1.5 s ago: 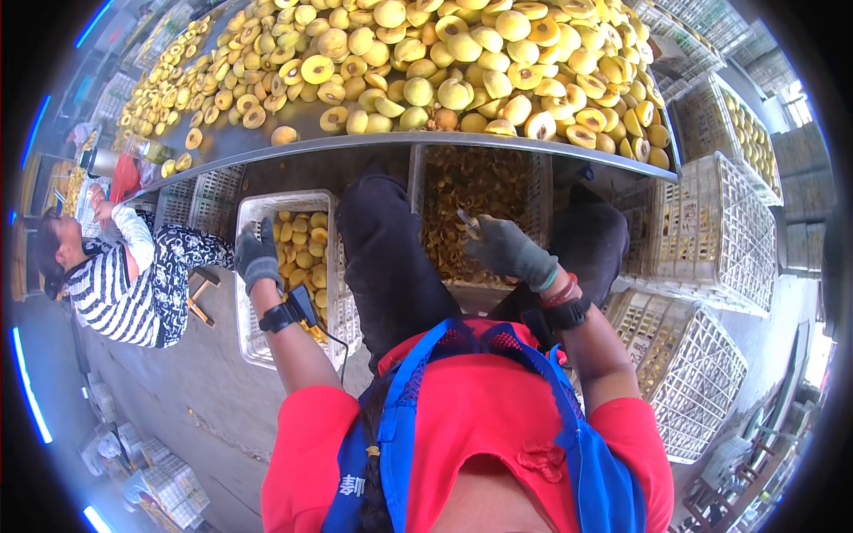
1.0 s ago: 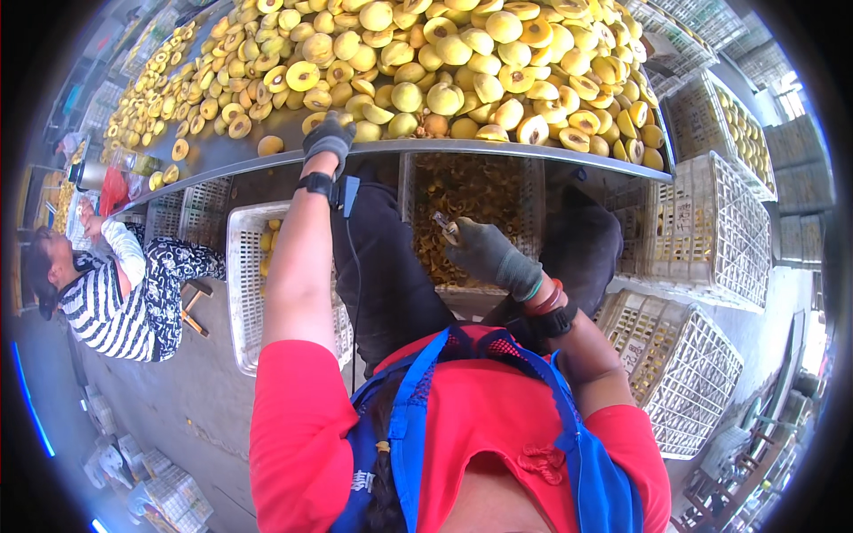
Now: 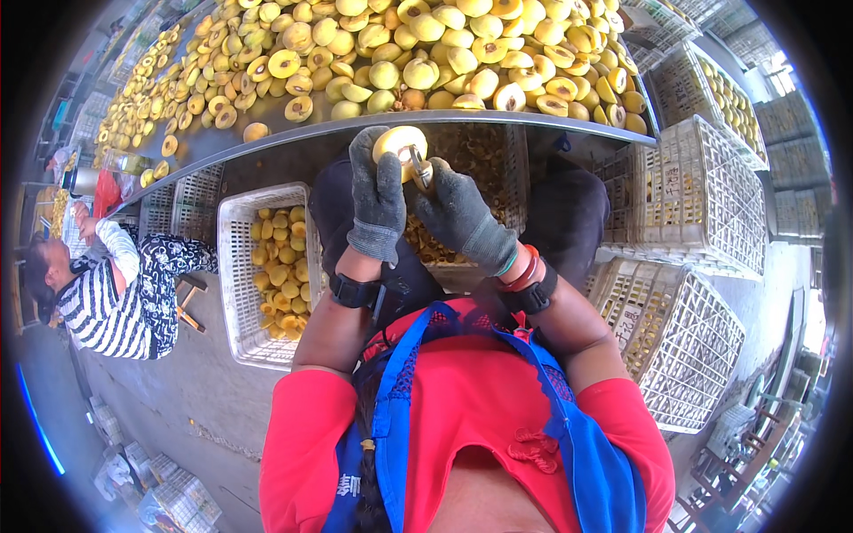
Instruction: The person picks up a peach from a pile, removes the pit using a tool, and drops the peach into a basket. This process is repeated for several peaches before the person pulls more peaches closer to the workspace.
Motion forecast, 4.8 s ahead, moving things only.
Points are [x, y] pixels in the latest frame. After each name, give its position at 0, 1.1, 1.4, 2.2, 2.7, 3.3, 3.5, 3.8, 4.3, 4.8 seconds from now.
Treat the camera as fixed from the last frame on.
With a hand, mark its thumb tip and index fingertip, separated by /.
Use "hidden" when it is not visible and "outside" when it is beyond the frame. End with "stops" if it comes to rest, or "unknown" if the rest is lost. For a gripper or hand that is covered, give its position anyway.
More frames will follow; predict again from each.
pitting tool with wooden handle: [421, 173] [425, 210] [438, 209] [433, 200] [430, 152] [459, 161] [467, 153] [459, 153] [431, 176] [427, 181]
yellow peach half: [400, 149] [407, 173] [283, 210] hidden hidden hidden hidden hidden hidden hidden
yellow peach half: [299, 109] [299, 109] [299, 109] [298, 110] [342, 119] [405, 158] [391, 157] [407, 165] [383, 156] [402, 160]
left hand: [393, 148]/[387, 128] [399, 171]/[407, 146] [275, 204]/[279, 196] [302, 101]/[279, 100] [347, 115]/[346, 105] [418, 160]/[398, 132] [391, 153]/[380, 131] [419, 169]/[398, 138] [374, 150]/[371, 131] [408, 166]/[390, 139]
right hand: [410, 190]/[422, 176] [418, 226]/[419, 231] [432, 226]/[435, 225] [428, 215]/[432, 217] [406, 174]/[415, 166] [429, 173]/[444, 153] [432, 168]/[447, 150] [426, 168]/[440, 151] [422, 196]/[432, 178] [411, 201]/[415, 184]

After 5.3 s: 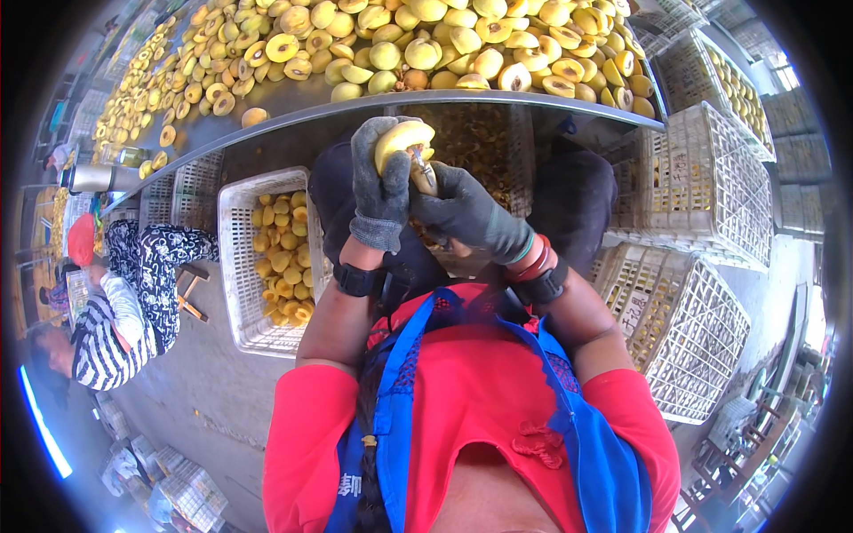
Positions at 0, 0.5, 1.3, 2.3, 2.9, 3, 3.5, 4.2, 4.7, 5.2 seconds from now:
pitting tool with wooden handle: [422, 175] [424, 199] [452, 172] [441, 120] [418, 154] [419, 153] [415, 160] [412, 186] [415, 187] [466, 178]
yellow peach half: [403, 144] [369, 141] hidden hidden hidden hidden hidden hidden hidden hidden
yellow peach half: [297, 68] [297, 68] [300, 69] [397, 136] [384, 135] [386, 134] [393, 132] [399, 147] [350, 143] hidden
left hand: [406, 150]/[392, 122] [348, 138]/[375, 123] [304, 76]/[293, 55] [411, 142]/[397, 114] [359, 128]/[382, 108] [376, 129]/[381, 107] [392, 136]/[387, 110] [399, 145]/[403, 122] [318, 131]/[355, 122] [244, 191]/[229, 192]
right hand: [413, 207]/[403, 192] [423, 227]/[422, 220] [448, 189]/[455, 184] [420, 134]/[432, 109] [409, 173]/[417, 158] [407, 173]/[415, 157] [405, 175]/[401, 158] [410, 215]/[405, 209] [405, 217]/[406, 210] [461, 198]/[465, 192]

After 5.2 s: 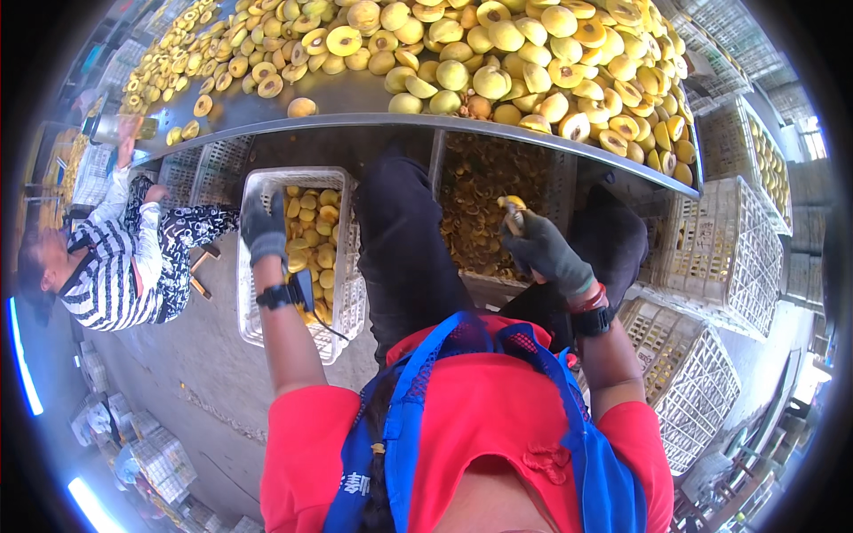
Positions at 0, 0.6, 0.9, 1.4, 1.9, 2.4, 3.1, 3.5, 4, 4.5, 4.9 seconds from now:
pitting tool with wooden handle: [514, 220] [510, 218] [483, 191] [487, 192] [474, 208] [481, 216] [479, 229] [489, 225] [490, 188] [486, 228] [478, 213]
orange-tinted peach half: [303, 108] [316, 98] [388, 103] [472, 174] [482, 182] [491, 189] [489, 192] [418, 167] [472, 176] hidden hidden
left hand: [282, 184]/[264, 180] [325, 97]/[312, 87] [355, 89]/[394, 86] [436, 146]/[467, 134] [450, 159]/[473, 149] [467, 154]/[497, 160] [455, 142]/[497, 167] [407, 146]/[423, 135] [460, 176]/[468, 156] [305, 189]/[290, 181] [346, 57]/[323, 33]
right hand: [507, 239]/[511, 233] [505, 231]/[512, 223] [478, 213]/[488, 201] [475, 213]/[485, 199] [464, 227]/[465, 206] [469, 244]/[459, 230] [468, 255]/[460, 241] [489, 243]/[496, 232] [466, 199]/[478, 179] [488, 243]/[490, 228] [482, 228]/[484, 214]

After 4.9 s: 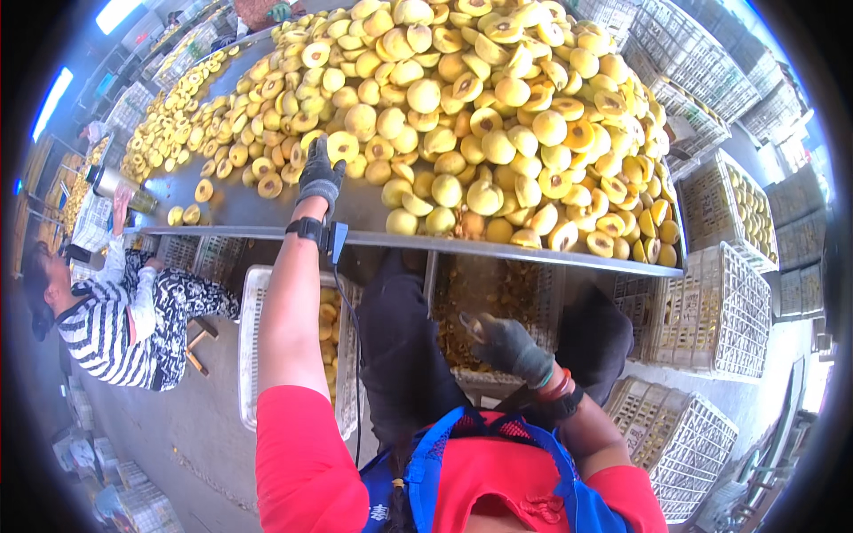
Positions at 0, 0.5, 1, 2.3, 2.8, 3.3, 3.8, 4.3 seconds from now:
pitting tool with wooden handle: [473, 326] [470, 317] [460, 289] [469, 320] [466, 336] [467, 339] [464, 356] [485, 335]
yellow peach half: [343, 147] [387, 172] [433, 264] [483, 332] [480, 344] [483, 352] [427, 326] hidden
left hand: [346, 159]/[324, 131] [386, 174]/[370, 160] [393, 236]/[422, 221] [452, 300]/[467, 265] [426, 306]/[463, 275] [445, 314]/[479, 286] [370, 264]/[425, 264] [280, 310]/[271, 310]
right hand: [477, 341]/[479, 327] [468, 329]/[475, 318] [455, 312]/[465, 288] [459, 345]/[448, 332] [452, 354]/[450, 340] [454, 361]/[449, 346] [462, 379]/[456, 374] [475, 354]/[476, 348]

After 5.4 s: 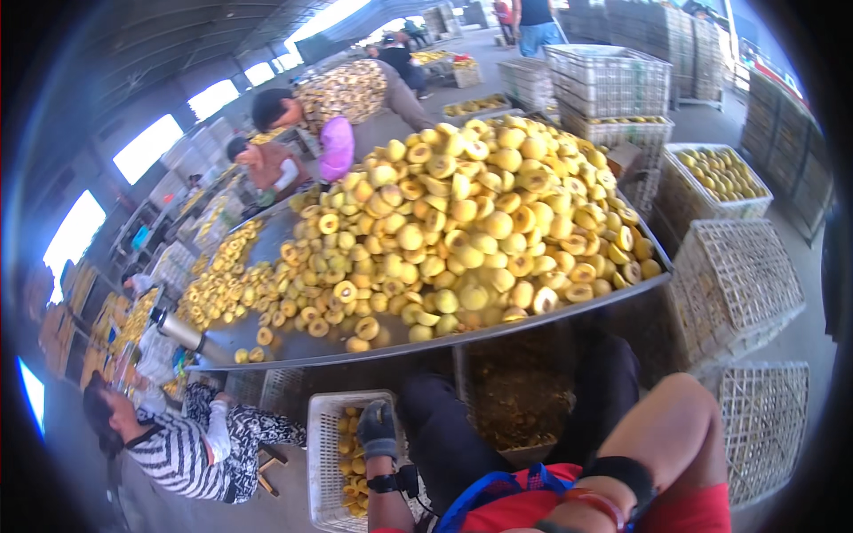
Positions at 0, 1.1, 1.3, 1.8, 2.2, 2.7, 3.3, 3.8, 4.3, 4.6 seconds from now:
pile of peach halves: [460, 227] [460, 227] [460, 227] [460, 227] [324, 224] [335, 258] [340, 252] [365, 258] [381, 256] [368, 248]
left hand: [386, 400]/[382, 398] [335, 379]/[323, 374] [330, 356]/[318, 351] [316, 368]/[305, 369] [307, 363]/[296, 363] [294, 353]/[290, 350] [295, 355]/[285, 352] [295, 356]/[288, 352] [299, 364]/[293, 361] [302, 366]/[295, 363]
right hand: outside [563, 268]/[558, 252] [523, 268]/[513, 257] [407, 253]/[392, 243] [293, 259]/[284, 251] [273, 281]/[273, 271] [291, 304]/[294, 300] [321, 312]/[320, 307] [344, 312]/[341, 308] [353, 301]/[350, 298]

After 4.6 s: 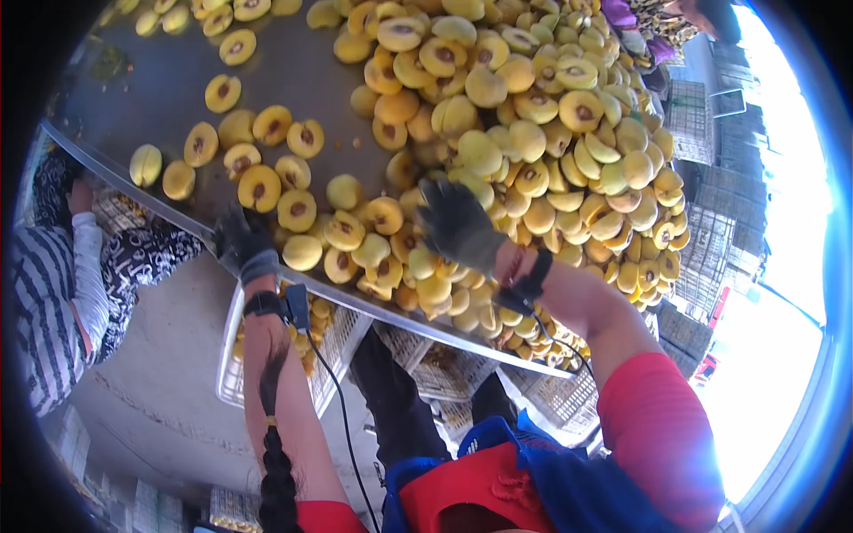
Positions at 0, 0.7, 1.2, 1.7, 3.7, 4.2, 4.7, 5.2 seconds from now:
pile of peach halves: [513, 173] [484, 147] [461, 144] [470, 156] [538, 204] [474, 180] [454, 188] [505, 205]
left hand: [255, 211]/[242, 199] [343, 12]/outside outside [356, 73]/[354, 50] [474, 283]/[468, 262] [245, 122]/[217, 102] [255, 143]/[246, 126] [320, 141]/[310, 113]
right hand: [432, 228]/[427, 210] outside [409, 6]/outside [383, 65]/[374, 51] [531, 312]/[534, 298] [316, 111]/[307, 74] [267, 136]/[264, 100] [323, 136]/[322, 118]

